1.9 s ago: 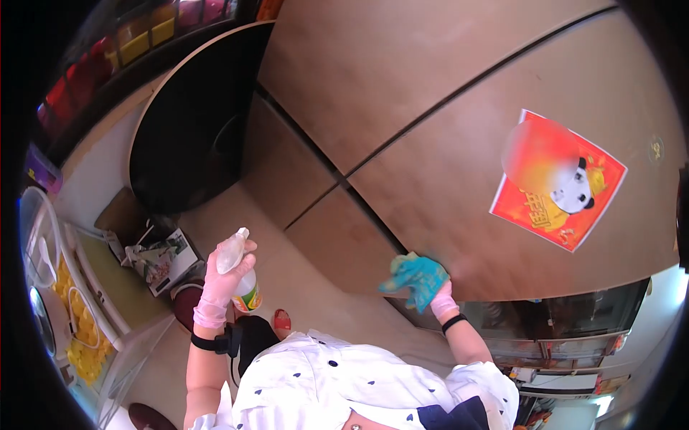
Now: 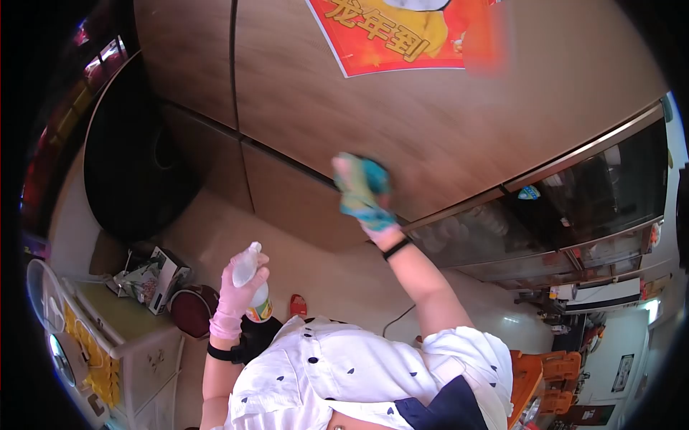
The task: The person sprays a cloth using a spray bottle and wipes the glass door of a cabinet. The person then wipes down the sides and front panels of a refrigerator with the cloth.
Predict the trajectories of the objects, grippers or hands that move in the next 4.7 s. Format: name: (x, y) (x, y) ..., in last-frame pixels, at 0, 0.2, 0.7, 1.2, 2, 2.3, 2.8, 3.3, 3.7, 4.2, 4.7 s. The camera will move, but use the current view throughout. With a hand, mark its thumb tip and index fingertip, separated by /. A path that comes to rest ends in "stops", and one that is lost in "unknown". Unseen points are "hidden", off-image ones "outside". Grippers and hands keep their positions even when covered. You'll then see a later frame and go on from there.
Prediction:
teal and yellow cloth: (363, 189) (252, 142) (430, 227) (273, 170) (256, 151) (270, 175) (245, 193) (179, 133) (207, 124) (191, 129) (180, 131)
white spray bottle: (254, 284) (250, 282) (254, 263) (208, 246) (145, 193) (171, 166) (190, 159) (149, 195) (145, 228) (140, 234) (133, 252)
left hand: (264, 269)/(257, 249) (259, 267)/(251, 249) (265, 240)/(260, 227) (213, 223)/(213, 216) (149, 174)/(150, 171) (175, 144)/(178, 143) (194, 131)/(197, 134) (154, 182)/(153, 176) (148, 215)/(147, 210) (145, 224)/(142, 220) (137, 241)/(132, 237)
right hand: (372, 167)/(353, 157) (265, 132)/(257, 138) (411, 215)/(415, 213) (257, 170)/(259, 172) (258, 150)/(257, 145) (279, 171)/(274, 163) (258, 167)/(259, 157) (184, 120)/(176, 105) (191, 127)/(188, 108) (189, 126)/(176, 108) (179, 122)/(163, 113)

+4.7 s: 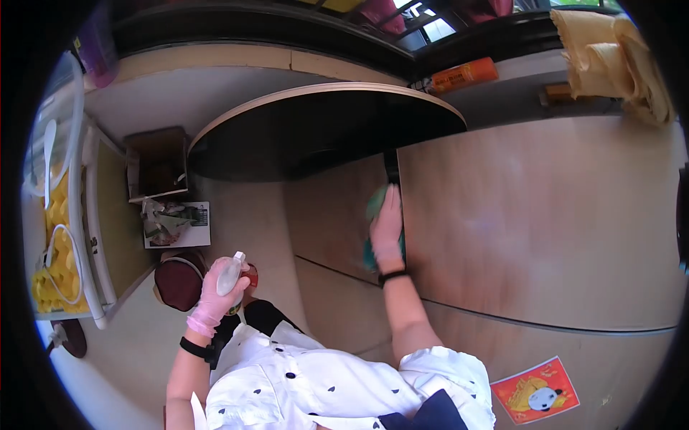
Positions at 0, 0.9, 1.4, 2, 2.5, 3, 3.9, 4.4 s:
teal and yellow cloth: (375, 220) (376, 229) (375, 229) (370, 266) (373, 197) (366, 223) (404, 358) (377, 408)
white spray bottle: (231, 283) (245, 286) (236, 286) (247, 286) (261, 291) (249, 304) (297, 376) (356, 377)
left hand: (246, 278)/(242, 265) (260, 282)/(257, 271) (249, 279)/(245, 266) (261, 282)/(258, 269) (276, 289)/(275, 275) (263, 304)/(263, 293) (308, 374)/(310, 363) (371, 377)/(373, 367)
right hand: (379, 206)/(383, 180) (379, 223)/(391, 200) (386, 229)/(393, 210) (386, 270)/(397, 251) (381, 237)/(398, 217) (375, 198)/(392, 179) (398, 348)/(407, 339) (404, 410)/(396, 401)

